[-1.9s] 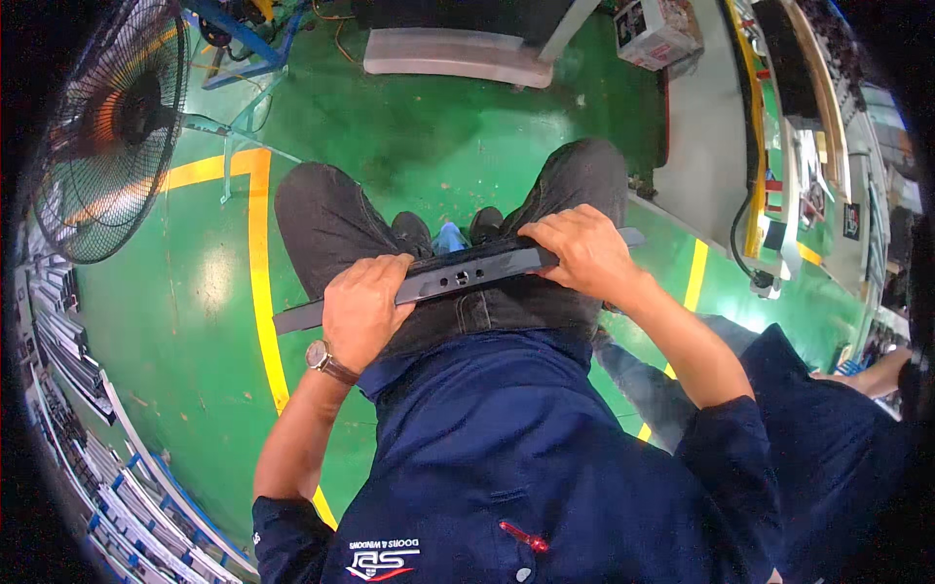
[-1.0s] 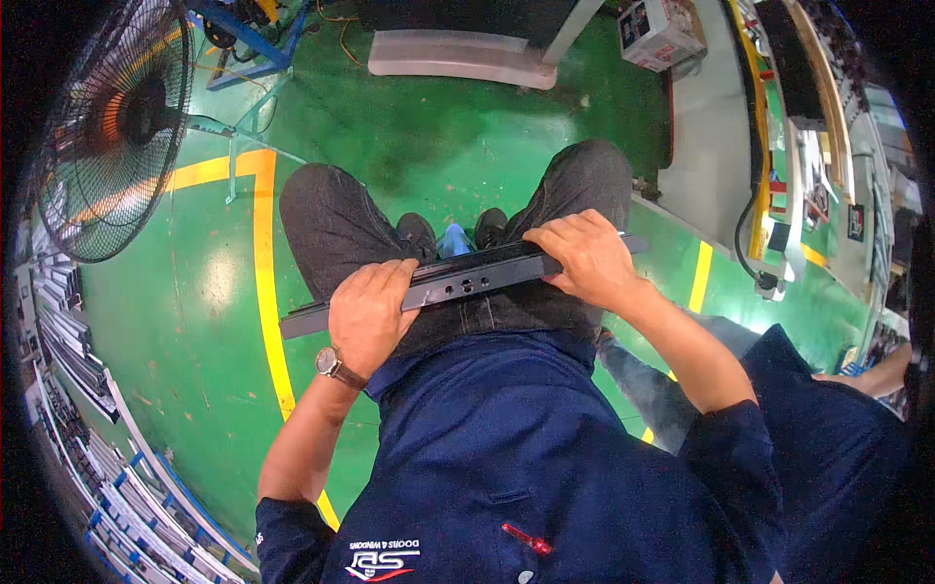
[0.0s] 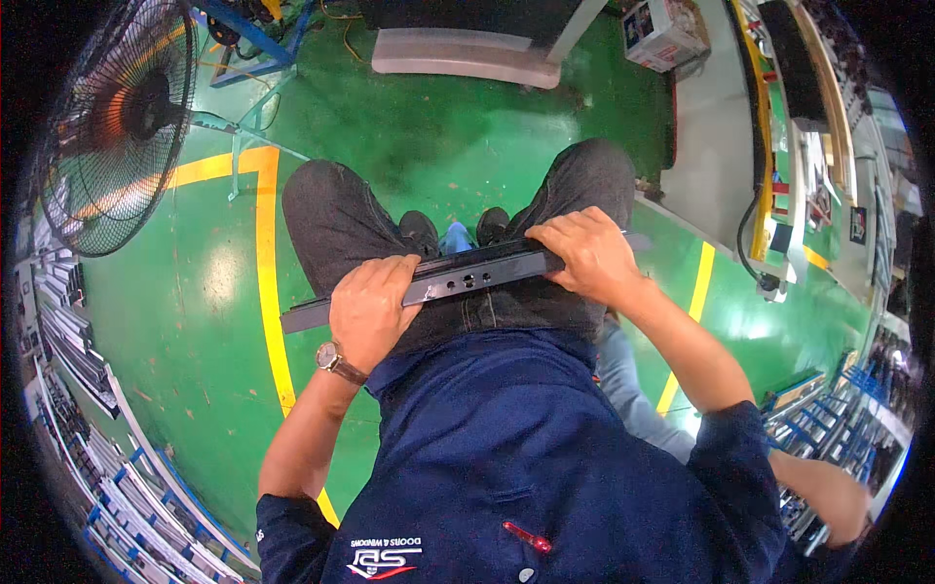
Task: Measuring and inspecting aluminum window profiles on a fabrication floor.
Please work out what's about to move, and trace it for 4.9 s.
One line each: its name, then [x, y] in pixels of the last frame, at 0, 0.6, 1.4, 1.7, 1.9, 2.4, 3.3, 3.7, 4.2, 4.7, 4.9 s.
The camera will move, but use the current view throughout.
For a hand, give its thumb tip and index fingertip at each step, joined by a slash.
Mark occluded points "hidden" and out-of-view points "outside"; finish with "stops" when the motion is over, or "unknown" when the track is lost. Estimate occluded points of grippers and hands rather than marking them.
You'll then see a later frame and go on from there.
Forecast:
dark gray aluminum window profile: [467, 274] [467, 275] [468, 273] [468, 273] [468, 273] [468, 272] [462, 247] [462, 237] [460, 229] stops
left hand: [412, 301]/[414, 259] [413, 304]/[414, 259] [412, 302]/[415, 258] [410, 302]/[413, 258] [411, 301]/[414, 257] [413, 301]/[414, 258] [420, 270]/[410, 230] [418, 262]/[406, 221] [414, 252]/[408, 222] stops
right hand: [549, 274]/[535, 234] [549, 274]/[535, 234] [552, 274]/[534, 233] [551, 272]/[534, 233] [552, 272]/[534, 233] [552, 273]/[535, 233] [537, 247]/[532, 207] [531, 240]/[527, 194] [529, 232]/[524, 187] stops

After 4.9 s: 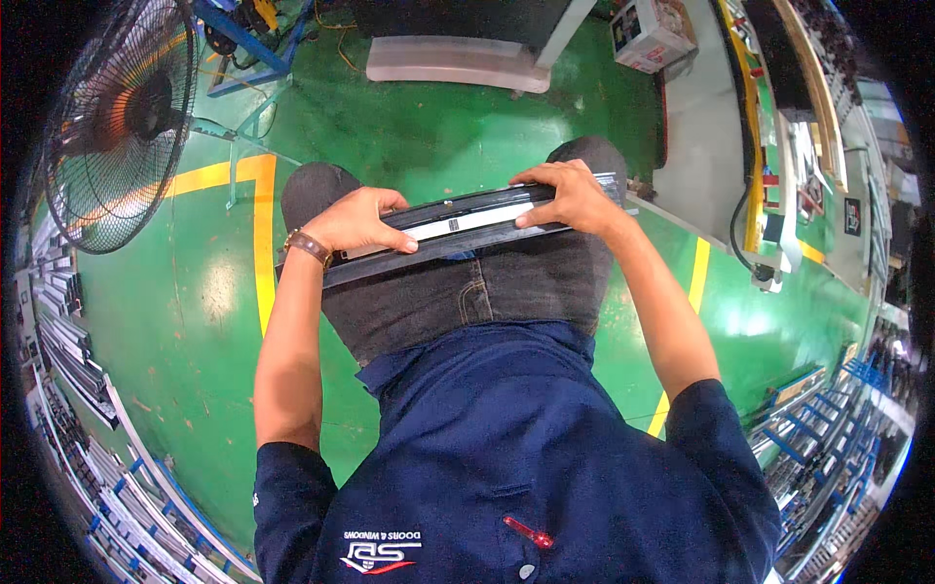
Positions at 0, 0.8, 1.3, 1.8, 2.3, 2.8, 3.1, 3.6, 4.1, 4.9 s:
right hand: [521, 226]/[517, 184] [520, 226]/[518, 184] [519, 226]/[519, 183] [519, 226]/[519, 183] [519, 225]/[517, 184] [520, 227]/[517, 185] [519, 226]/[518, 184] [458, 231]/[462, 198] stops

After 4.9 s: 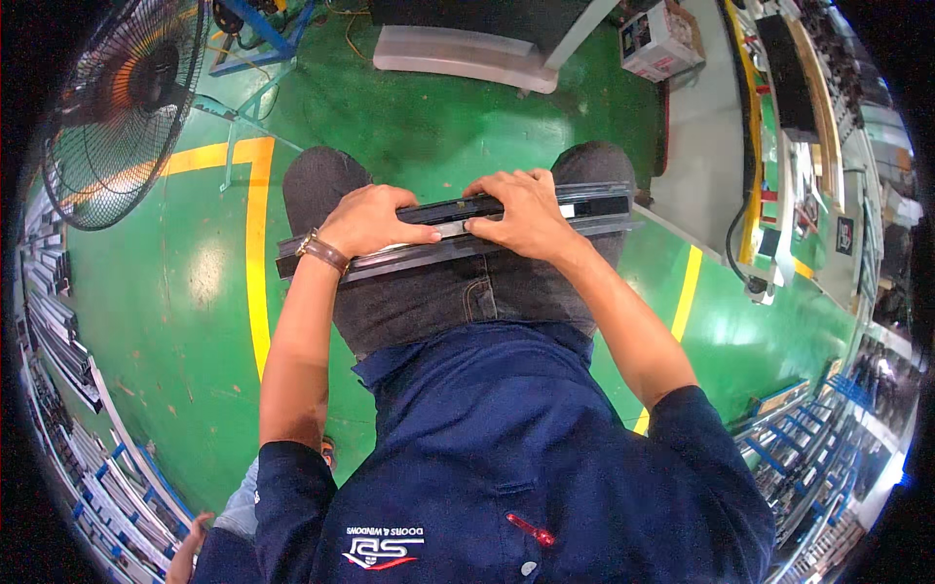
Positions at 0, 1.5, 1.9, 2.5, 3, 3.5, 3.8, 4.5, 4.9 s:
dark gray aluminum window profile: [456, 229] [465, 247] [469, 258] stops
left hand: [434, 241]/[409, 221] [436, 273]/[416, 233] [437, 282]/[425, 242] [431, 284]/[425, 244] stops
right hand: [472, 226]/[473, 196] [533, 255]/[537, 217] [535, 262]/[539, 225] [535, 264]/[538, 225] [533, 265]/[538, 227] [539, 261]/[536, 223] [536, 268]/[528, 228] stops

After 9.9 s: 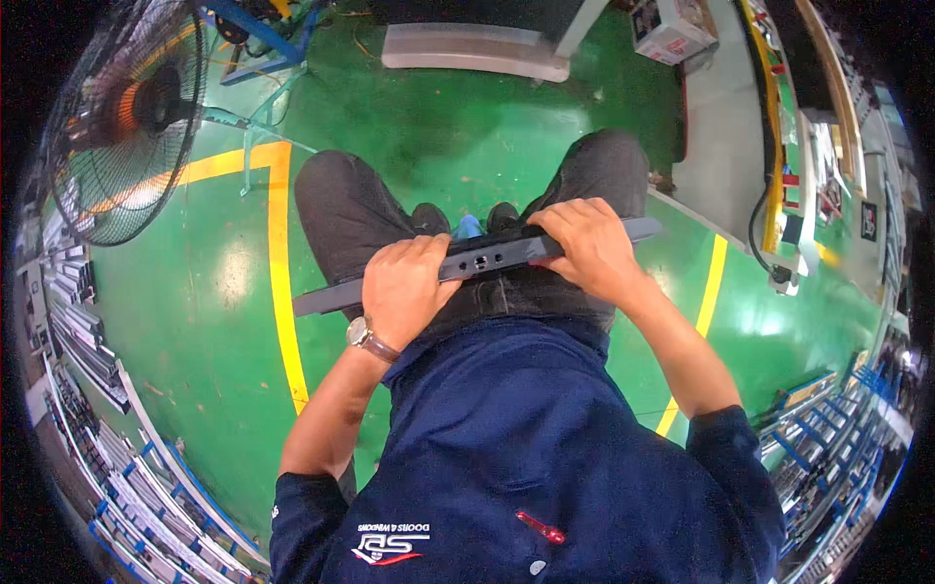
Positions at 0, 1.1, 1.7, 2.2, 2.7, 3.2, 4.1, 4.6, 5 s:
dark gray aluminum window profile: [479, 258] [467, 230] [470, 222] [470, 221] [473, 219] [495, 221] stops
left hand: [455, 277]/[446, 242] [459, 238]/[439, 207] [456, 230]/[439, 213] stops
right hand: [544, 263]/[537, 224] [532, 220]/[526, 181] [528, 215]/[525, 178] [521, 214]/[521, 179] [519, 215]/[523, 176] [585, 235]/[592, 214] [550, 242]/[573, 197] [545, 248]/[574, 198] [562, 230]/[586, 200]

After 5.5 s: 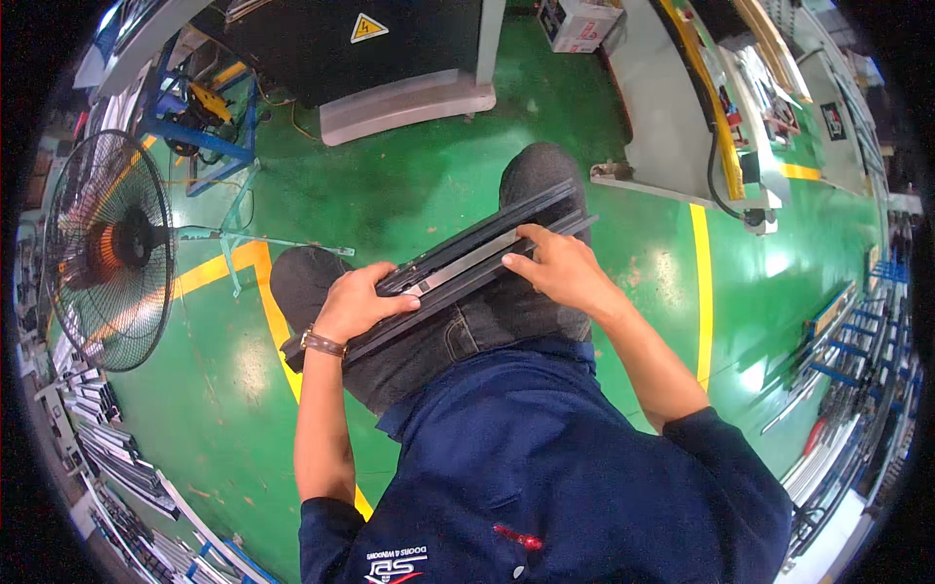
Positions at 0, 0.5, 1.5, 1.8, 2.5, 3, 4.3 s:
dark gray aluminum window profile: [438, 280] [441, 296] [444, 315] [444, 318] [436, 277] [439, 275] [476, 306]
left hand: [414, 303]/[395, 277] [429, 322]/[403, 294] [425, 343]/[414, 307] [423, 347]/[411, 309] [420, 300]/[394, 279] [413, 306]/[391, 282] [412, 386]/[406, 338]
right hand: [507, 260]/[523, 230] [531, 274]/[536, 249] [616, 254]/[616, 239] [597, 227]/[597, 215] [574, 253]/[574, 236] [564, 251]/[559, 243] [517, 315]/[530, 253]

